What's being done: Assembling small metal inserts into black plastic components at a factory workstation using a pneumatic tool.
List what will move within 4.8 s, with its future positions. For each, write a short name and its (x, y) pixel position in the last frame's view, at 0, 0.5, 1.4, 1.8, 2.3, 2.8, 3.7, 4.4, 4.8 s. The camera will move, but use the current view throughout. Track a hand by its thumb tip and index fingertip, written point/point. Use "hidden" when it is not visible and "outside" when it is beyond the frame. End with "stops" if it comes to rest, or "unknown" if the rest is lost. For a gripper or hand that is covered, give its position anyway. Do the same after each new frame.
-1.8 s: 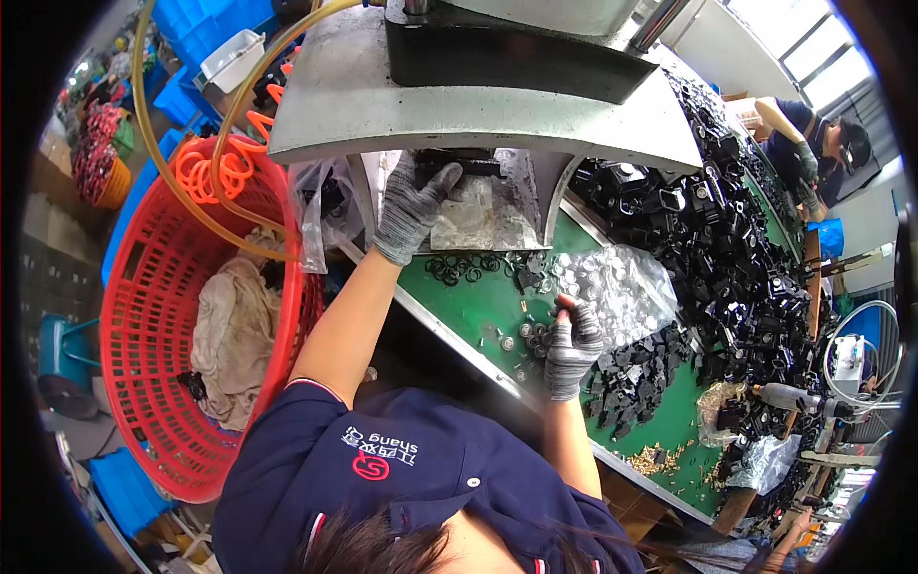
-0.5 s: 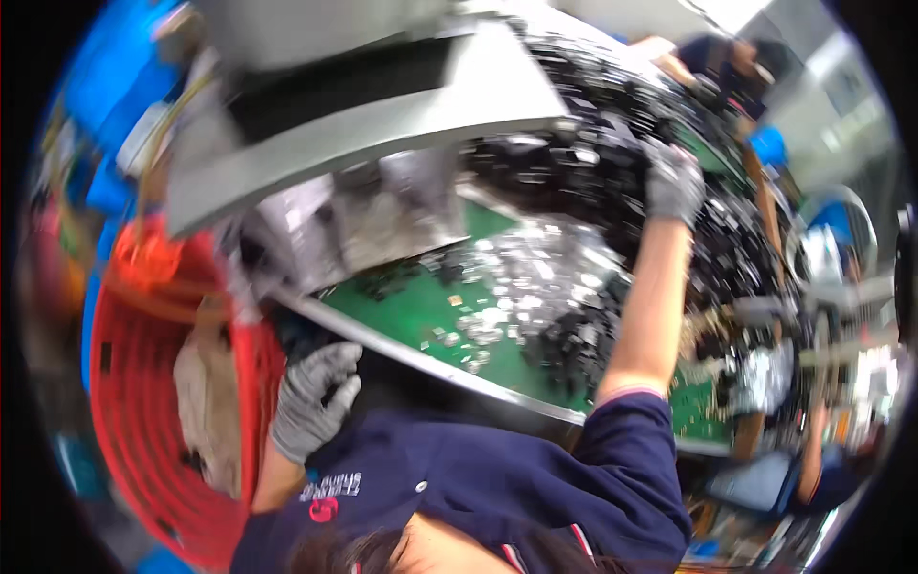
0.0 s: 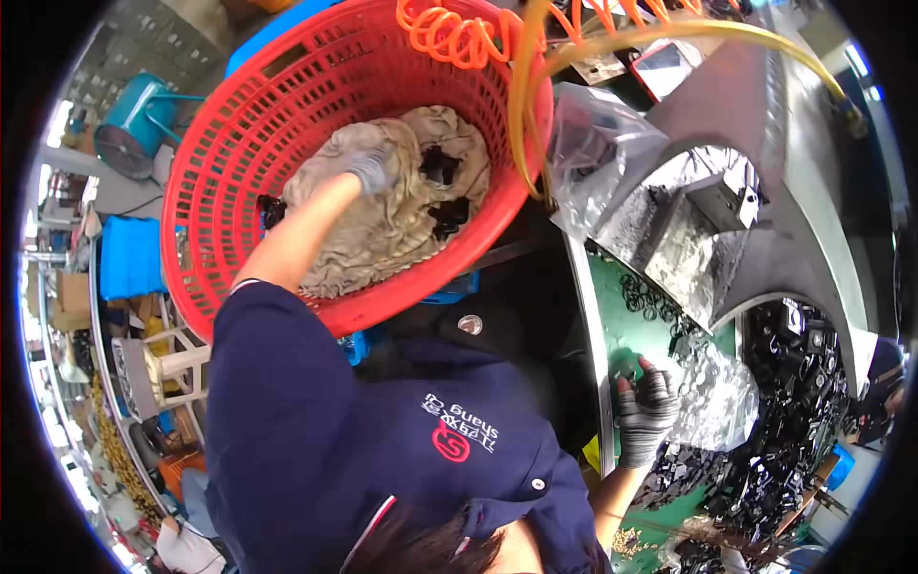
black plastic housing: (439, 165) (428, 177) (622, 398) (588, 382) (601, 345) (613, 346) (609, 338) hidden hidden
left hand: (389, 171)/(390, 140) (438, 159)/(437, 148) (599, 422)/(648, 358) (563, 408)/(618, 363) (591, 361)/(602, 317) (594, 373)/(621, 323) (595, 353)/(618, 311) (646, 378)/(660, 361) (668, 379)/(688, 363)
right hand: (627, 381)/(636, 370) (645, 384)/(648, 375) (625, 406)/(642, 359) (610, 388)/(625, 354) (640, 326)/(646, 317) (629, 367)/(637, 361) (647, 368)/(673, 354) (659, 306)/(662, 304) (676, 325)/(685, 315)

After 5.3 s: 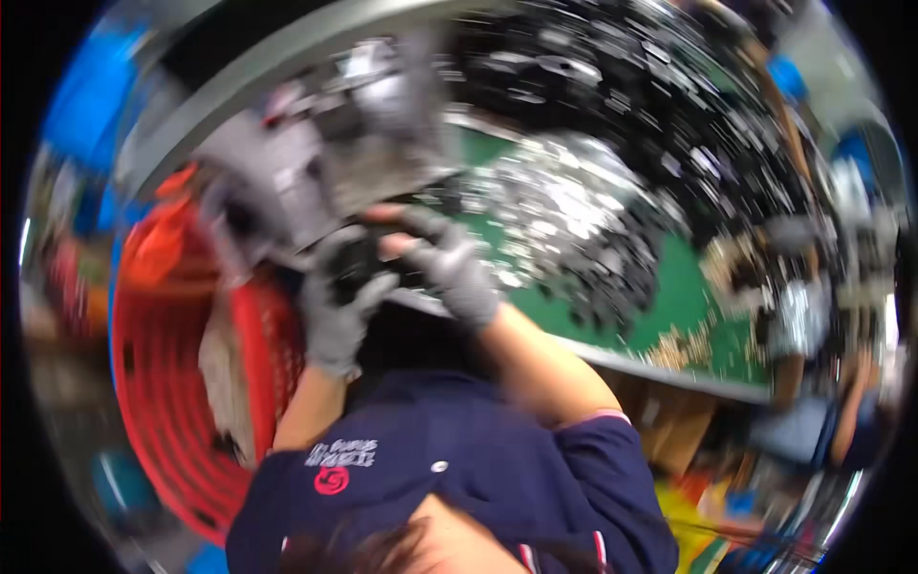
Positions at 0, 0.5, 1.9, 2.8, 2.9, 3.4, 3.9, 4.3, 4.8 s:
black plastic housing: (354, 264) (312, 132) (348, 160) hidden hidden hidden hidden hidden hidden
black plastic housing: (222, 453) (222, 453) (222, 453) (240, 463) (241, 464) (249, 467) (165, 436) (359, 310) (367, 265)
left hand: (387, 282)/(357, 237) (323, 139)/(303, 126) (363, 171)/(340, 148) (197, 383)/(188, 374) (222, 410)/(206, 403) (242, 457)/(229, 452) (153, 436)/(145, 412) (318, 314)/(374, 293) (334, 256)/(392, 262)
right hand: (393, 246)/(372, 220) (437, 216)/(428, 207) (457, 186)/(448, 174) (506, 179)/(499, 158) (472, 228)/(464, 204) (484, 243)/(474, 236) (474, 224)/(468, 216) (412, 210)/(406, 200) (399, 235)/(393, 223)

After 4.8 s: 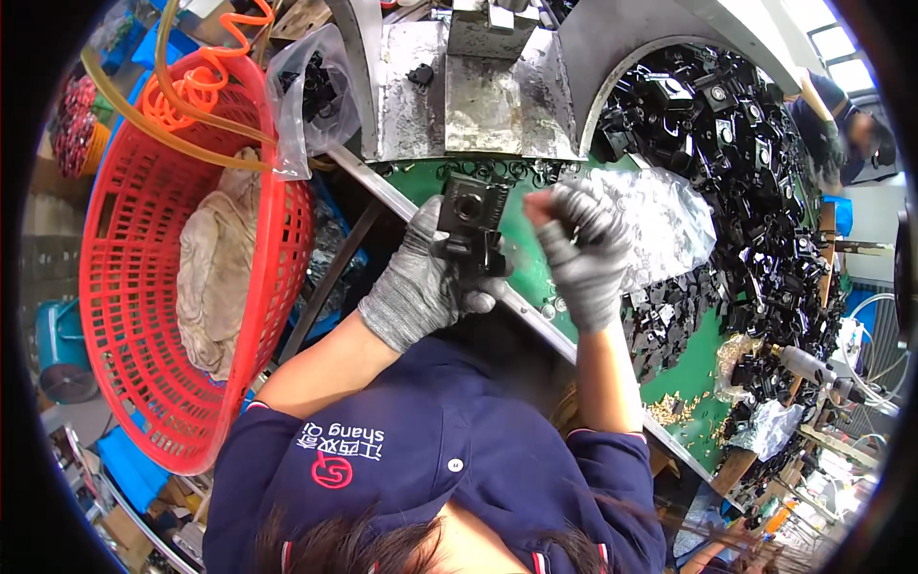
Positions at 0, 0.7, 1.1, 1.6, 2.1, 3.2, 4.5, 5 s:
black plastic housing: (472, 222) (493, 231) (513, 264) (478, 297) (502, 244) (492, 105) (498, 37) (607, 212)
left hand: (427, 189)/(494, 230) (447, 198)/(515, 230) (473, 236)/(526, 268) (471, 343)/(473, 249) (486, 276)/(484, 204) (489, 148)/(464, 88) (488, 57)/(469, 29) (552, 232)/(566, 154)
right hand: (527, 210)/(530, 196) (509, 265)/(496, 221) (530, 248)/(548, 197) (482, 298)/(478, 278) (572, 253)/(583, 252) (554, 213)/(564, 181) (555, 221)/(547, 207) (599, 196)/(585, 180)

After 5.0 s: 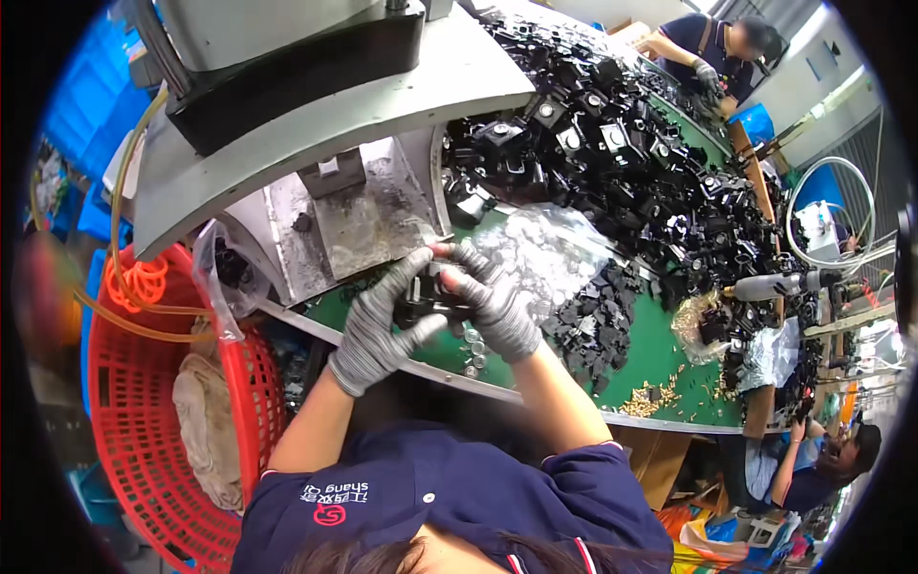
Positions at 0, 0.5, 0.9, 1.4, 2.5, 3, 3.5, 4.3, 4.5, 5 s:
black plastic housing: hidden (265, 374) (265, 374) (228, 405) (369, 338) (382, 352) (400, 371) (397, 322) (391, 324) (357, 280)
round metal insert: hidden hidden hidden hidden hidden hidden hidden (419, 311) (414, 306) (373, 264)
left hand: (431, 313)/(414, 250) (328, 431)/(310, 391) (268, 378)/(252, 361) (226, 403)/(222, 378) (342, 319)/(393, 315) (352, 351)/(396, 334) (413, 408)/(397, 346) (423, 345)/(386, 286) (419, 345)/(376, 289) (386, 306)/(343, 254)
right hand: (463, 266)/(450, 257) (678, 109)/(672, 95) (667, 124)/(666, 112) (473, 298)/(456, 279) (395, 327)/(397, 318) (400, 361)/(400, 328) (436, 337)/(437, 336) (420, 318)/(420, 303) (412, 307)/(408, 289) (437, 276)/(431, 250)

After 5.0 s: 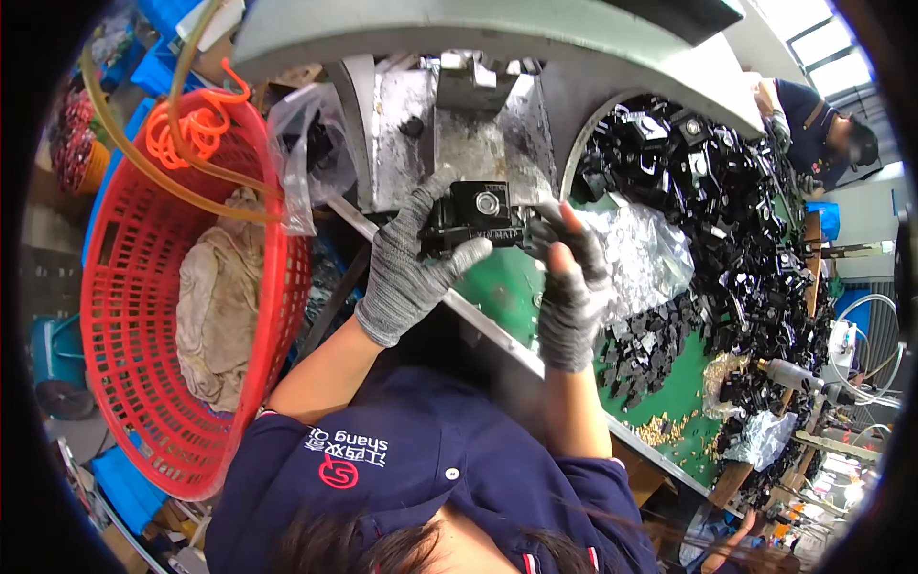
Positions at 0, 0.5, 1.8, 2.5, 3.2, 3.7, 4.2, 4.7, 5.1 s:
black plastic housing: (475, 217) (472, 119) (472, 98) (671, 244) hidden hidden hidden hidden hidden
left hand: (483, 253)/(457, 179) (481, 128)/(463, 94) (469, 109)/(454, 70) (540, 312)/(550, 254) (521, 277)/(536, 262) (523, 296)/(541, 281) (536, 329)/(574, 291) (552, 331)/(590, 309) (520, 274)/(554, 238)
right hand: (555, 245)/(555, 215) (580, 265)/(575, 254) (573, 264)/(564, 254) (695, 249)/(681, 233) (690, 349)/(691, 338) (648, 382)/(660, 375) (632, 352)/(669, 340) (606, 349)/(654, 328) (634, 360)/(669, 345)

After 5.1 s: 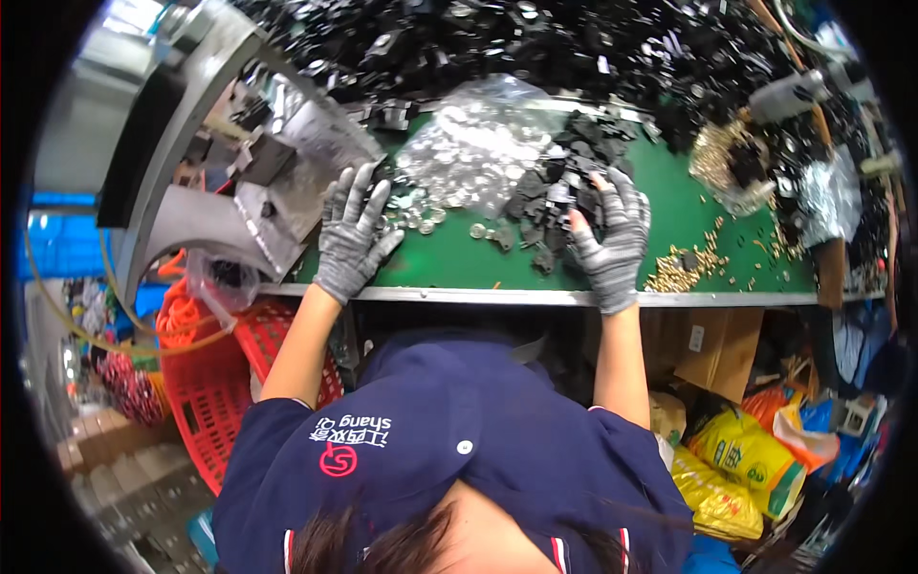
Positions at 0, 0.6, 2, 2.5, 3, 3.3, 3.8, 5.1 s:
wooden-topped stool: hidden hidden (634, 476) (609, 468) (612, 460) (612, 460) (607, 460) (604, 461)
left hand: (400, 233)/(394, 187) (346, 211)/(329, 184) (515, 130)/(514, 109) (553, 236)/(571, 219) (554, 251)/(569, 226) (543, 255)/(555, 221) (689, 268)/(699, 232) (666, 281)/(678, 269)
right hand: (567, 218)/(595, 174) (600, 222)/(616, 194) (617, 256)/(622, 244) (620, 424)/(638, 423) (616, 404)/(620, 402) (606, 405)/(610, 404) (595, 401)/(601, 399) (589, 399)/(598, 392)

